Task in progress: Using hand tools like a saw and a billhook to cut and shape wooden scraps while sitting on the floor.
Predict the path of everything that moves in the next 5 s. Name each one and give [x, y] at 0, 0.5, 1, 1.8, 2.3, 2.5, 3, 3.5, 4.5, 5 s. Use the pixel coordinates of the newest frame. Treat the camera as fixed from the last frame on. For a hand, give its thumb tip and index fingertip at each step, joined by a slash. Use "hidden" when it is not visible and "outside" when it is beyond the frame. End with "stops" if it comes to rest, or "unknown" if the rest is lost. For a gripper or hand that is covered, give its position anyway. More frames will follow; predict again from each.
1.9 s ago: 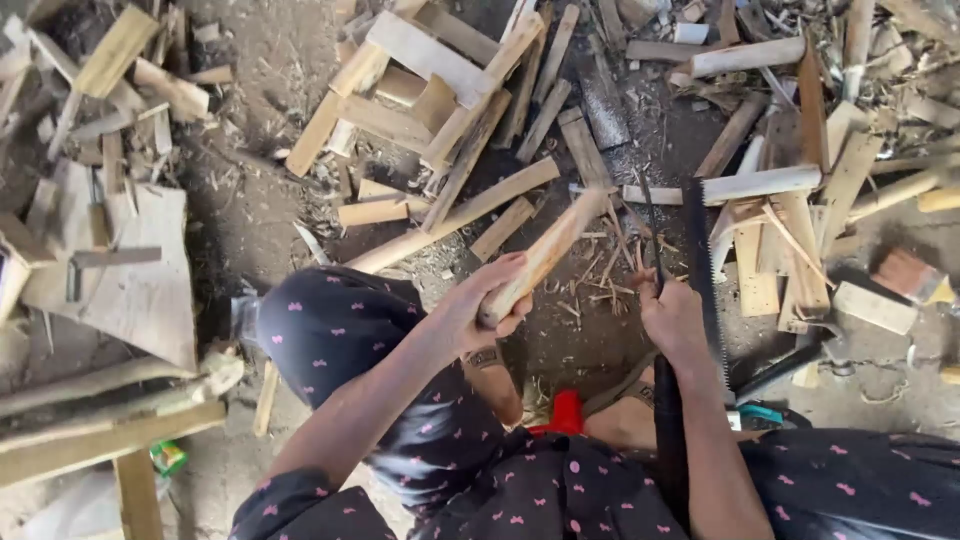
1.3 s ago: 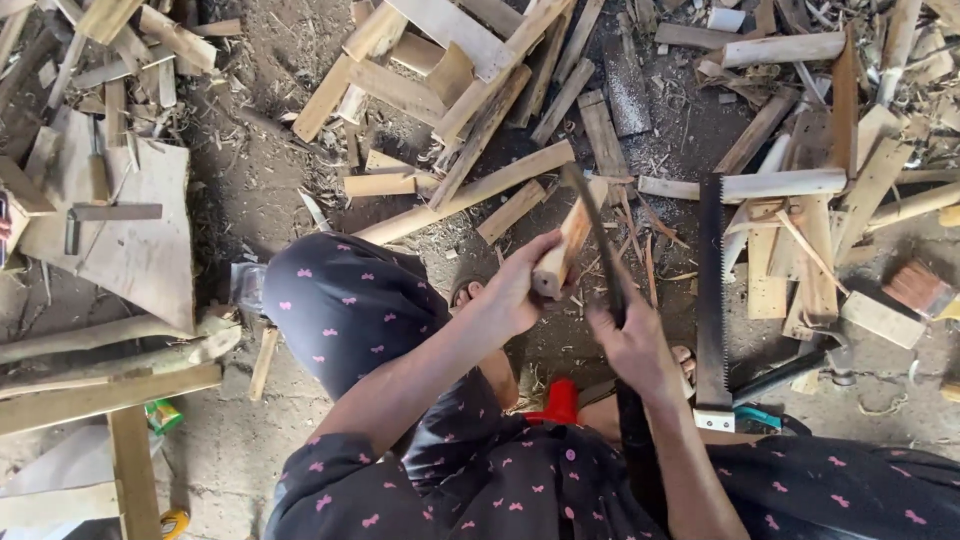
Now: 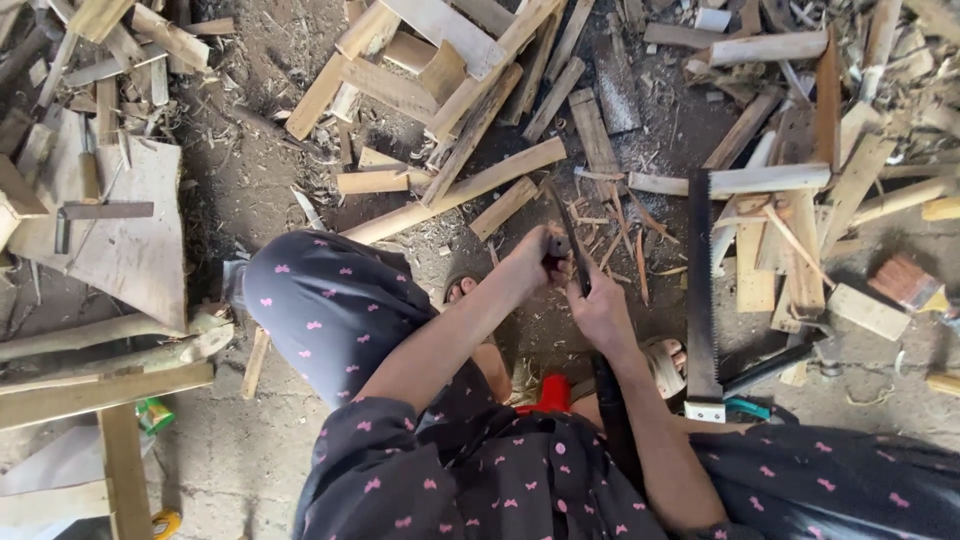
billhook with black handle: [593, 315] [578, 313] [598, 306] [598, 306] [599, 310] [600, 299] [594, 300] [596, 295] [588, 309] [589, 312]
left hand: [561, 233]/[562, 244] [545, 233]/[548, 244] [567, 227]/[569, 235] [572, 256]/[570, 231] [564, 239]/[558, 224] [569, 249]/[570, 221] [569, 247]/[567, 221] [571, 248]/[568, 219] [570, 255]/[571, 232] [574, 259]/[578, 231]
right hand: [570, 288]/[572, 250] [562, 288]/[559, 249] [584, 273]/[582, 241] [588, 280]/[589, 245] [589, 274]/[593, 243] [581, 264]/[576, 279] [577, 273]/[577, 246] [587, 265]/[586, 237] [575, 273]/[580, 247] [574, 268]/[576, 253]

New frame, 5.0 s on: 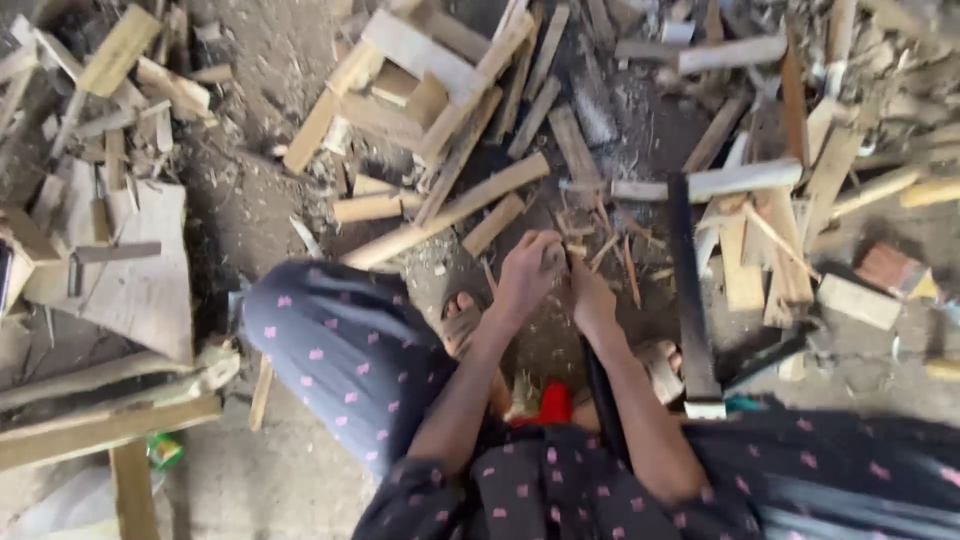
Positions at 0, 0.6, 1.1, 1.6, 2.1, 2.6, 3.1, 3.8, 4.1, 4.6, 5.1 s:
pale round wooden stick: [554, 255] [540, 245] [531, 237] [509, 245] [489, 242] [495, 251] [505, 254] [496, 255] [493, 265] [489, 262] [504, 242]
billhook with black handle: [581, 318] [584, 314] [575, 317] [569, 311] [561, 325] [568, 322] [565, 325] [556, 333] [571, 317] [561, 329] [564, 314]
left hand: [561, 268]/[561, 241] [551, 259]/[550, 234] [565, 224]/[543, 230] [540, 216]/[535, 240] [511, 205]/[513, 245] [522, 238]/[518, 243] [546, 237]/[530, 250] [526, 212]/[505, 261] [521, 239]/[521, 271] [517, 240]/[513, 255] [523, 216]/[530, 231]
right hand: [562, 277]/[564, 261] [559, 276]/[566, 279] [551, 288]/[553, 245] [539, 280]/[537, 283] [545, 295]/[560, 245] [554, 298]/[581, 246] [540, 297]/[566, 242] [536, 317]/[555, 245] [570, 273]/[560, 305] [535, 287]/[538, 303] [544, 302]/[547, 299]

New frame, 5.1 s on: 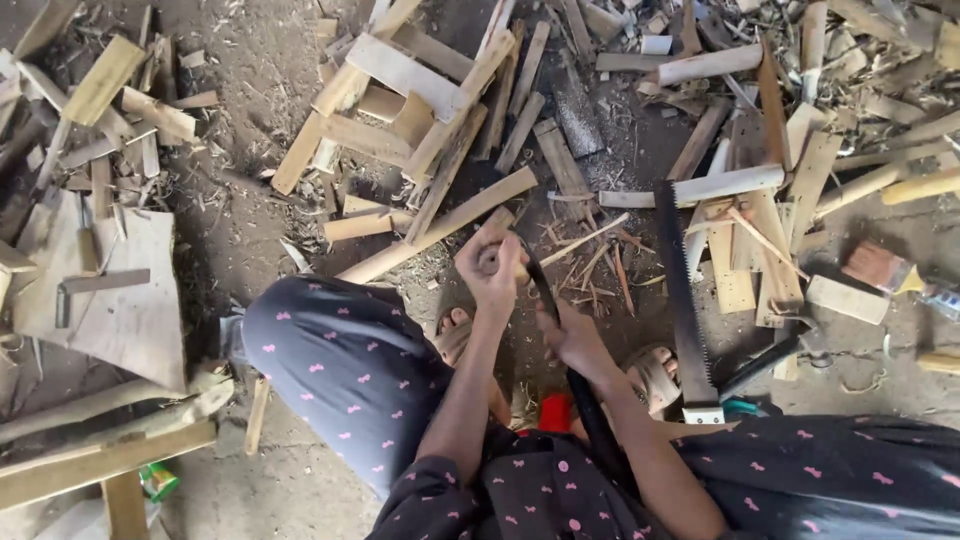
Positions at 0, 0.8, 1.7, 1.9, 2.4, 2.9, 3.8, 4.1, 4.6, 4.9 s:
pale round wooden stick: [494, 260] [481, 246] [467, 271] [470, 271] [471, 262] [549, 240] [569, 250] [557, 246] [543, 244] [544, 241]
billhook with black handle: [558, 327] [568, 315] [605, 322] [612, 325] [627, 315] [626, 316] [607, 322] [591, 305] [580, 307] [581, 297]
left hand: [510, 233]/[518, 247] [489, 213]/[502, 245] [377, 258]/[401, 277] [338, 258]/[362, 281] [362, 248]/[405, 253] [559, 264]/[556, 223] [572, 270]/[573, 233] [570, 264]/[560, 231] [545, 260]/[539, 239] [558, 249]/[544, 223]
right hand: [538, 316]/[541, 313] [546, 299]/[550, 303] [586, 290]/[577, 298] [595, 292]/[580, 297] [608, 284]/[596, 265] [607, 297]/[596, 242] [575, 295]/[574, 286] [568, 276]/[569, 295] [561, 274]/[562, 278] [562, 277]/[561, 255]

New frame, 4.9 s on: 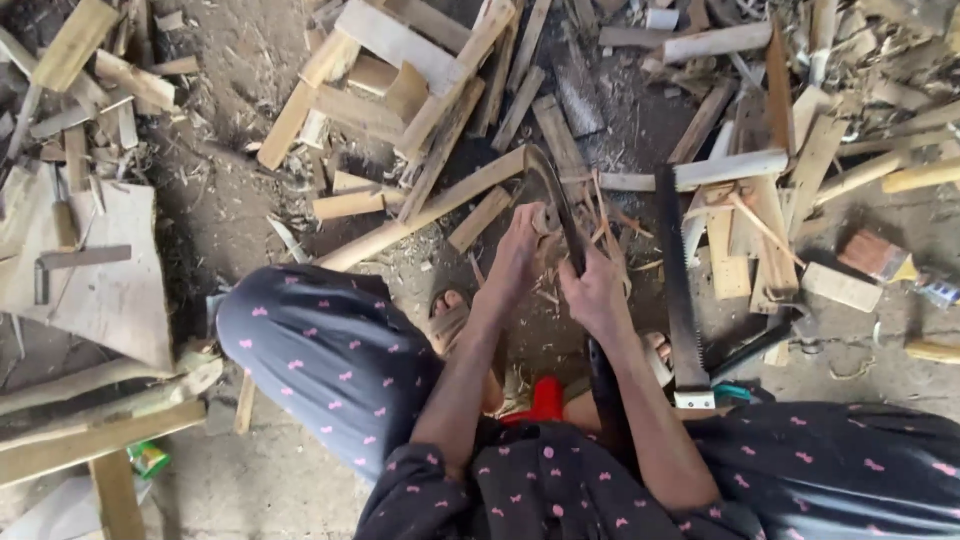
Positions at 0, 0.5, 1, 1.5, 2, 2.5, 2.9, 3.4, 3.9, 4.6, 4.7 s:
pale round wooden stick: [546, 225] [544, 228] [537, 230] [547, 239] [532, 207] [566, 207] [591, 231] [581, 221] [587, 232] [591, 235] [603, 230]
billhook with black handle: [582, 285] [582, 289] [583, 299] [581, 295] [624, 294] [678, 290] [704, 294] [571, 335] [572, 344] [536, 361] [540, 355]
left hand: [560, 234]/[548, 207] [541, 238]/[541, 209] [546, 245]/[537, 211] [559, 252]/[548, 223] [506, 204]/[487, 177] [486, 223]/[479, 195] [524, 235]/[565, 232] [514, 240]/[527, 250] [519, 240]/[554, 256] [526, 242]/[562, 236] [517, 252]/[552, 241]
right hand: [564, 264]/[563, 240] [559, 264]/[564, 232] [567, 279]/[575, 243] [564, 270]/[558, 249] [608, 262]/[612, 240] [714, 231]/[656, 214] [745, 235]/[685, 225] [565, 307]/[535, 307] [563, 338]/[547, 341] [532, 354]/[509, 364] [547, 350]/[519, 342]

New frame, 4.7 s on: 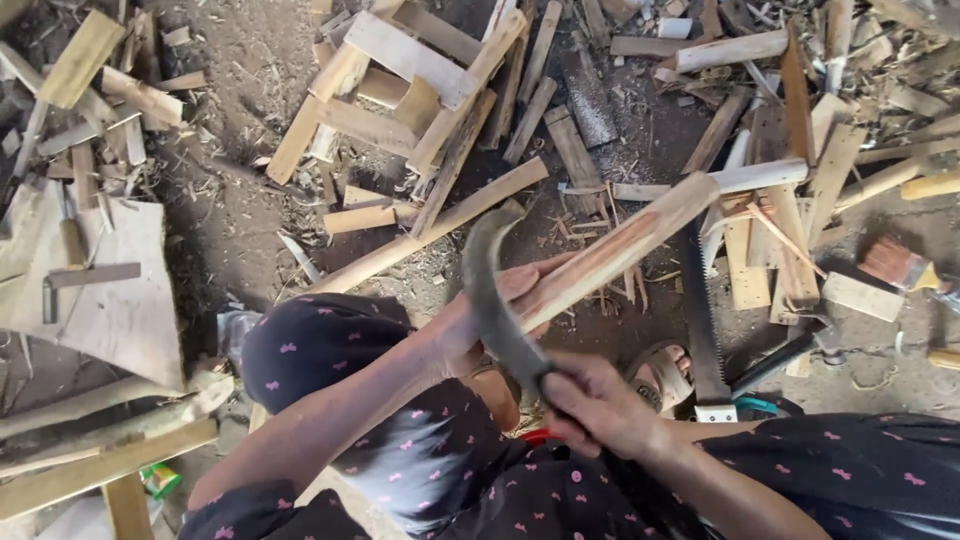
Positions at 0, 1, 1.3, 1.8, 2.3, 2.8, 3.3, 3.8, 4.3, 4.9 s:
pale round wooden stick: [607, 255] [576, 279] [567, 286] [567, 279] [559, 288] [549, 299] [544, 295] [538, 285] [546, 287] [531, 293]
billhook with black handle: [547, 384] [627, 351] [632, 353] [626, 354] [618, 327] [634, 315] [705, 302] [632, 321] [584, 348] [664, 318]
left hand: [521, 281]/[556, 266] [524, 290]/[557, 265] [518, 301]/[544, 282] [514, 294]/[539, 276] [527, 349]/[541, 298] [500, 363]/[518, 302] [477, 368]/[497, 306] [502, 325]/[525, 307] [506, 296]/[531, 288] [486, 307]/[516, 287]
right hand: [555, 379]/[526, 370] [626, 316]/[613, 350] [613, 327]/[583, 328] [598, 348]/[592, 319] [609, 288]/[594, 309] [624, 277]/[607, 288] [688, 252]/[693, 257] [618, 273]/[608, 298] [571, 319]/[551, 335] [659, 263]/[649, 288]

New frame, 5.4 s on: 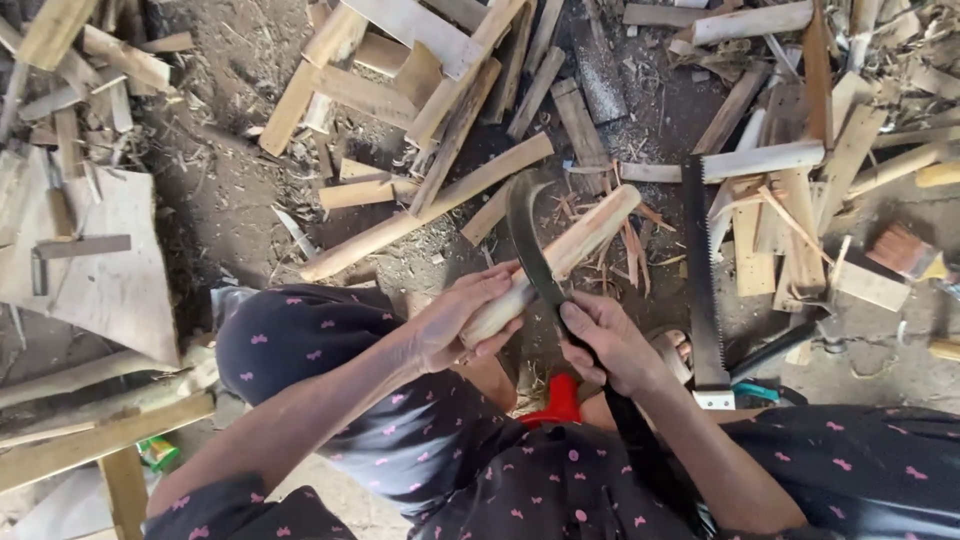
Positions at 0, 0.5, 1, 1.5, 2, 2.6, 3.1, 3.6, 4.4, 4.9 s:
pale round wooden stick: [550, 266] [542, 265] [541, 265] [547, 279] [550, 280] [552, 270] [561, 269] [556, 275] [532, 285] [561, 289]
billhook with black handle: [582, 336] [685, 299] [608, 323] [578, 345] [561, 356] [549, 365] [554, 362] [551, 359] [684, 314] [632, 329]
left hand: [508, 277]/[530, 268] [481, 286]/[520, 261] [503, 271]/[537, 261] [512, 275]/[528, 314] [507, 290]/[545, 281] [503, 271]/[531, 271] [516, 268]/[541, 275] [507, 282]/[530, 284] [505, 298]/[514, 271] [515, 353]/[528, 302]
right hand: [567, 305]/[557, 332] [682, 251]/[693, 278] [602, 294]/[588, 305] [564, 323]/[552, 341] [548, 340]/[547, 353] [540, 350]/[523, 356] [548, 341]/[548, 370] [548, 345]/[529, 357] [683, 264]/[676, 295] [623, 275]/[614, 307]

